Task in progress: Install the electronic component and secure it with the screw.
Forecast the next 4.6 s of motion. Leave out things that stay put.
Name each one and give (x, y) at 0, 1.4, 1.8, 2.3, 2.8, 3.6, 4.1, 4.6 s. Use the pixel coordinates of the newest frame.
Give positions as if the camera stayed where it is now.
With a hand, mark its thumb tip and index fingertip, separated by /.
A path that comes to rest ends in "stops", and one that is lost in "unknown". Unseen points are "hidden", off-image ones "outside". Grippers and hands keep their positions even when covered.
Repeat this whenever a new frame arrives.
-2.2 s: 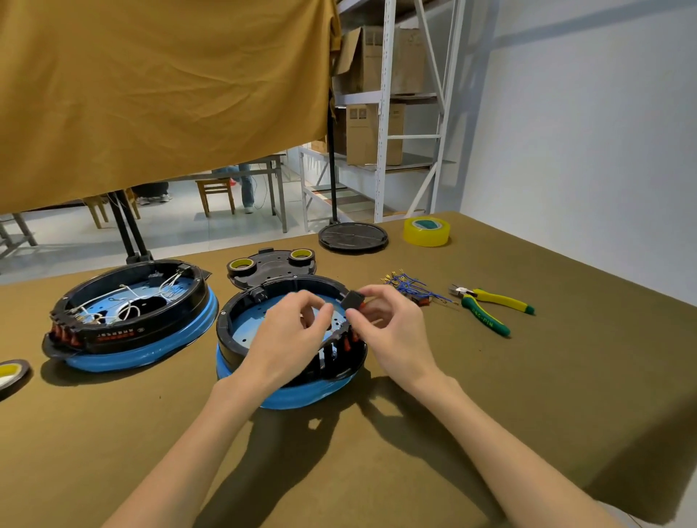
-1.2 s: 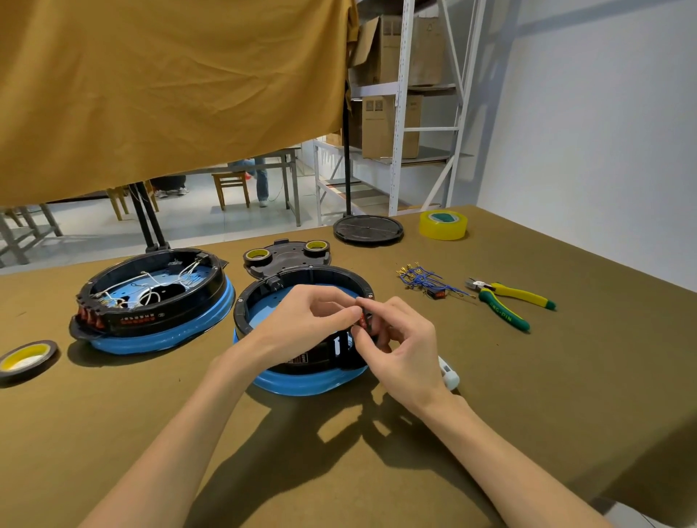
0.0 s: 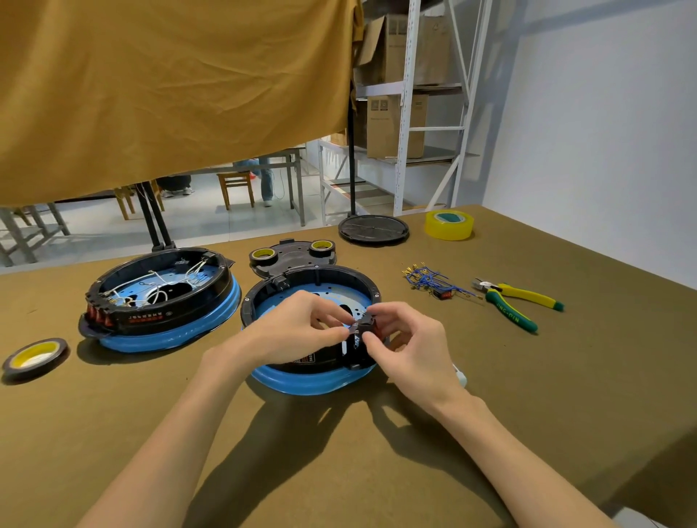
gray-handled screwdriver: (460, 376) (460, 376) (460, 376) (460, 376) (414, 330) (441, 306) (433, 301) (440, 303)
left hand: (348, 327)/(359, 318) (375, 313)/(363, 327) (374, 311)/(359, 332) (373, 312)/(361, 324) (372, 310)/(360, 326) (369, 310)/(357, 328) (369, 310)/(352, 318) (359, 306)/(351, 324)
right hand: (365, 334)/(366, 307) (368, 334)/(375, 317) (373, 336)/(372, 321) (368, 339)/(368, 327) (411, 321)/(421, 309) (429, 283)/(418, 302) (426, 277)/(414, 301) (432, 278)/(424, 300)

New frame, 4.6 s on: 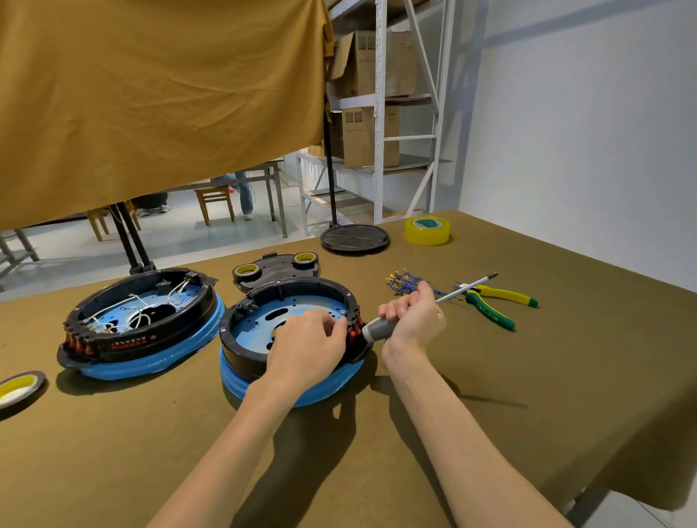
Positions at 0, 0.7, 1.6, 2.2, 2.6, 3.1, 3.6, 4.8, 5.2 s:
round black and blue housing: (292, 340) (293, 340) (302, 344) (308, 344) (307, 337) (308, 334) (308, 336) stops
small black and red switch: (426, 299) (426, 299) (426, 299) hidden hidden hidden (393, 301) (364, 306) (366, 319)
gray-handled screwdriver: (419, 309) (417, 322) (434, 359) stops
left hand: (345, 316)/(338, 335) (358, 322)/(336, 323) (346, 349)/(334, 333) (353, 347)/(336, 336) (355, 339)/(332, 337) (364, 333)/(340, 329) (364, 328)/(339, 335) (351, 322)/(353, 303) (356, 333)/(357, 321)
right hand: (412, 284)/(406, 306) (409, 307)/(414, 310) (346, 349)/(334, 323) (354, 347)/(352, 330) (390, 289)/(389, 293) (417, 295)/(434, 294) (384, 312)/(388, 296) (355, 320)/(357, 293) (356, 328)/(357, 301)

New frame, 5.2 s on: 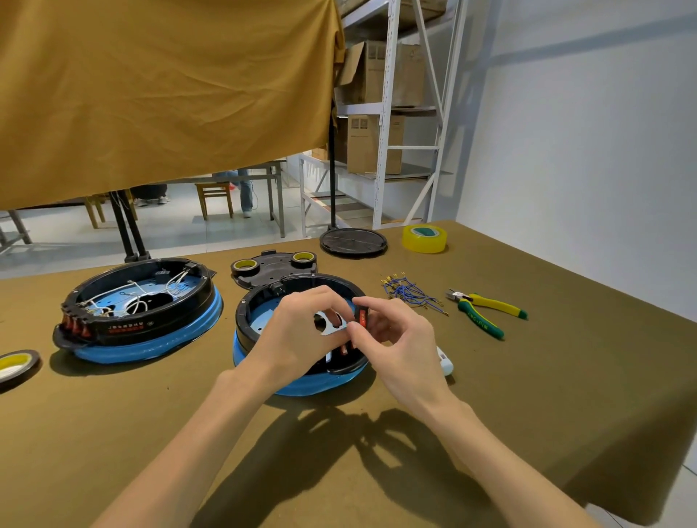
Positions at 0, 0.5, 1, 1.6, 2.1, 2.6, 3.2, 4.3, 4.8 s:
small black and red switch: (362, 317) (369, 349) (362, 354) (358, 354) (362, 348) (357, 350) (355, 353) (349, 354) (349, 354)
left hand: (351, 330)/(353, 319) (335, 349)/(343, 331) (327, 359)/(336, 322) (342, 360)/(345, 325) (347, 350)/(347, 322) (353, 345)/(347, 326) (354, 339)/(343, 349) (352, 343)/(339, 342) (347, 348)/(334, 335)
right hand: (352, 325)/(354, 299) (362, 353)/(360, 331) (356, 361)/(356, 338) (351, 361)/(352, 343) (357, 354)/(359, 327) (350, 359)/(351, 345) (352, 361)/(354, 342) (362, 335)/(359, 322) (350, 349)/(346, 324)

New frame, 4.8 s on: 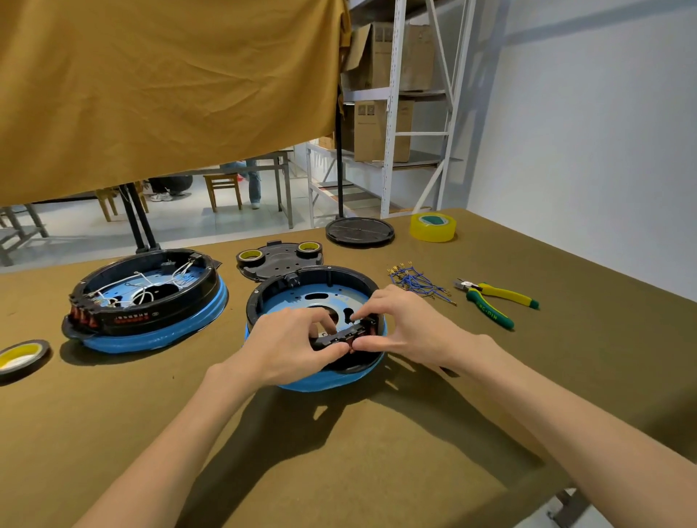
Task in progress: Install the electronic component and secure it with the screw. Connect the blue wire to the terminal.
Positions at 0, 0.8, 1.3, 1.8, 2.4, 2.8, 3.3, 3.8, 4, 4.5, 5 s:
round black and blue housing: (315, 328) (320, 328) (322, 335) (322, 338) (321, 338) (329, 350) (336, 354) (331, 351) (330, 348) (334, 331) (333, 330)
blue wire with brass terminals: hidden hidden hidden hidden hidden hidden hidden hidden hidden (409, 279) (401, 254)
left hand: (350, 338)/(338, 325) (348, 342)/(337, 327) (346, 347)/(335, 337) (340, 343)/(334, 335) (356, 355)/(343, 352) (374, 346)/(364, 351) (383, 343)/(382, 341) (372, 340)/(379, 345) (368, 335)/(375, 345) (360, 320)/(365, 331) (363, 318)/(363, 333)
right hand: (354, 340)/(350, 315) (347, 343)/(375, 334) (344, 348)/(377, 342) (341, 341)/(345, 322) (351, 324)/(359, 284) (374, 301)/(383, 285) (401, 304)/(405, 312) (392, 316)/(396, 292) (387, 307)/(393, 286) (409, 288)/(415, 294) (420, 248)/(413, 253)

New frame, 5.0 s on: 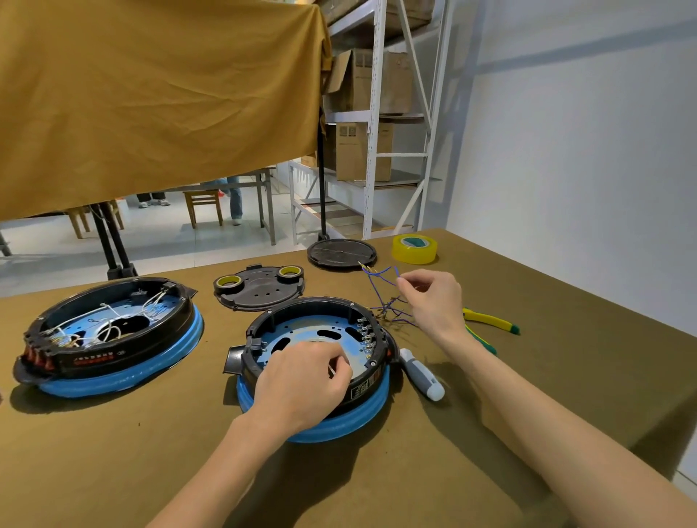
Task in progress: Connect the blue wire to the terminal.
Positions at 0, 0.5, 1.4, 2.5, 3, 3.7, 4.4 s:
round black and blue housing: (314, 367) (316, 366) (314, 367) (314, 367) (314, 383) (318, 444) (331, 434)
blue wire with brass terminals: (382, 283) (372, 273) (340, 301) (298, 293) (362, 324) (325, 334) (338, 343)
left hand: (344, 354)/(345, 368) (346, 351)/(348, 358) (312, 316)/(318, 314) (250, 304)/(257, 306) (267, 333)/(250, 321) (293, 344)/(293, 333) (282, 348)/(275, 350)
right hand: (401, 277)/(394, 282) (394, 286)/(390, 283) (376, 327)/(364, 319) (310, 279)/(302, 284) (370, 307)/(356, 320) (327, 304)/(315, 317) (352, 310)/(340, 318)

